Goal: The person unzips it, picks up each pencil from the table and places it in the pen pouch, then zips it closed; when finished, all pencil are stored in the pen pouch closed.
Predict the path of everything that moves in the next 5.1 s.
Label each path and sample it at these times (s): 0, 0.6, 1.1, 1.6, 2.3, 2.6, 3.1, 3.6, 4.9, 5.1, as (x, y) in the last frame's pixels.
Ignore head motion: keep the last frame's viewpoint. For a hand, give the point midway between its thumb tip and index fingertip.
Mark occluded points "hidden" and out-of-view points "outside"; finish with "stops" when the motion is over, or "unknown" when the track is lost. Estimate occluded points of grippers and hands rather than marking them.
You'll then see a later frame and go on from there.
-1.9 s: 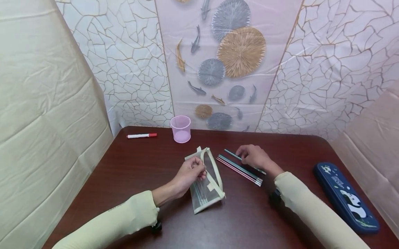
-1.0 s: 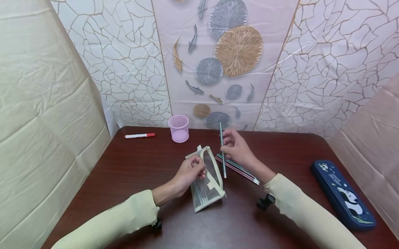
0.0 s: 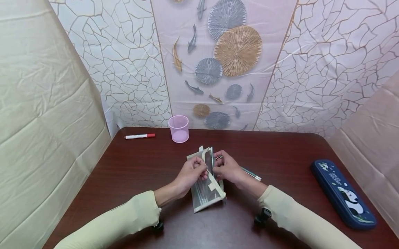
teal pencil: (244, 169) (244, 169) (244, 169) (244, 169) (244, 169) (242, 166) (241, 165) (231, 154) (213, 170) (213, 171)
right hand: (217, 162) (215, 163) (229, 151) (240, 154) (240, 161) (241, 161) (240, 160) (232, 151) (216, 166) (215, 166)

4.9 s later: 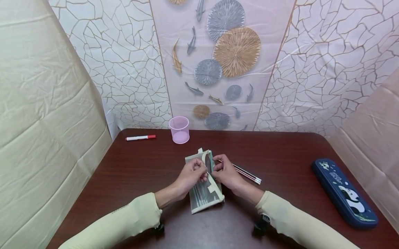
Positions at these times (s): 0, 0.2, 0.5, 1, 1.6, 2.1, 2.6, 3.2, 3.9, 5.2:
dark pencil: (239, 168) (239, 168) (239, 168) (239, 168) (239, 168) (239, 168) (239, 168) (241, 168) (237, 159) (215, 167)
right hand: (216, 166) (215, 166) (213, 169) (223, 161) (236, 156) (239, 162) (240, 164) (239, 164) (234, 155) (219, 166)

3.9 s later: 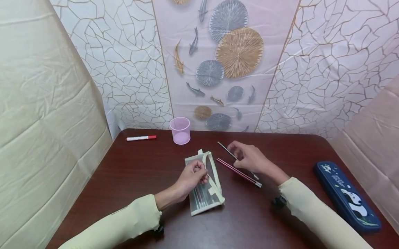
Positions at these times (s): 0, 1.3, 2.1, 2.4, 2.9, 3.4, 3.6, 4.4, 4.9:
dark pencil: (238, 160) (216, 169) (216, 170) (215, 171) (215, 168) (214, 172) (212, 174) hidden hidden
right hand: (236, 156) (220, 167) (219, 168) (219, 169) (219, 167) (216, 171) (215, 172) (228, 164) (243, 162)

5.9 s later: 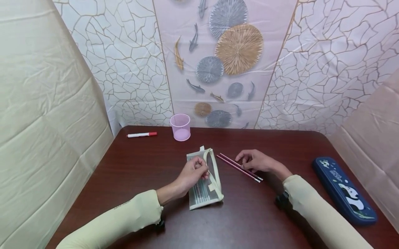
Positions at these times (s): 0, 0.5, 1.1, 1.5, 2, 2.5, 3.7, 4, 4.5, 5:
pink striped pencil: (241, 166) (244, 165) (238, 158) (222, 155) (217, 161) (217, 162) hidden hidden hidden hidden
right hand: (242, 164) (243, 162) (238, 153) (226, 147) (222, 154) (221, 157) (220, 163) (230, 159) (237, 164) (235, 164)

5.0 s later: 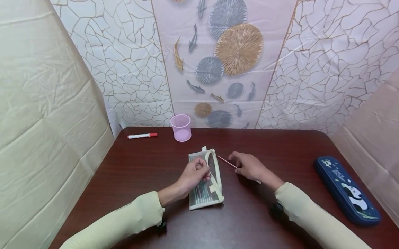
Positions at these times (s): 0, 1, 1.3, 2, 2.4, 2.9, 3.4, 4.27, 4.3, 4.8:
pink striped pencil: (239, 169) (230, 156) (226, 161) (221, 168) (218, 173) (218, 176) hidden hidden hidden hidden
right hand: (236, 164) (229, 150) (224, 154) (222, 161) (220, 166) (220, 165) (218, 169) (228, 192) (228, 193) (225, 200)

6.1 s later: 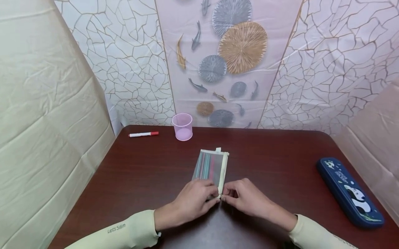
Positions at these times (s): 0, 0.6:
mesh zipper pen pouch: (209, 176) (214, 187)
left hand: (222, 199) (227, 215)
right hand: (227, 199) (241, 168)

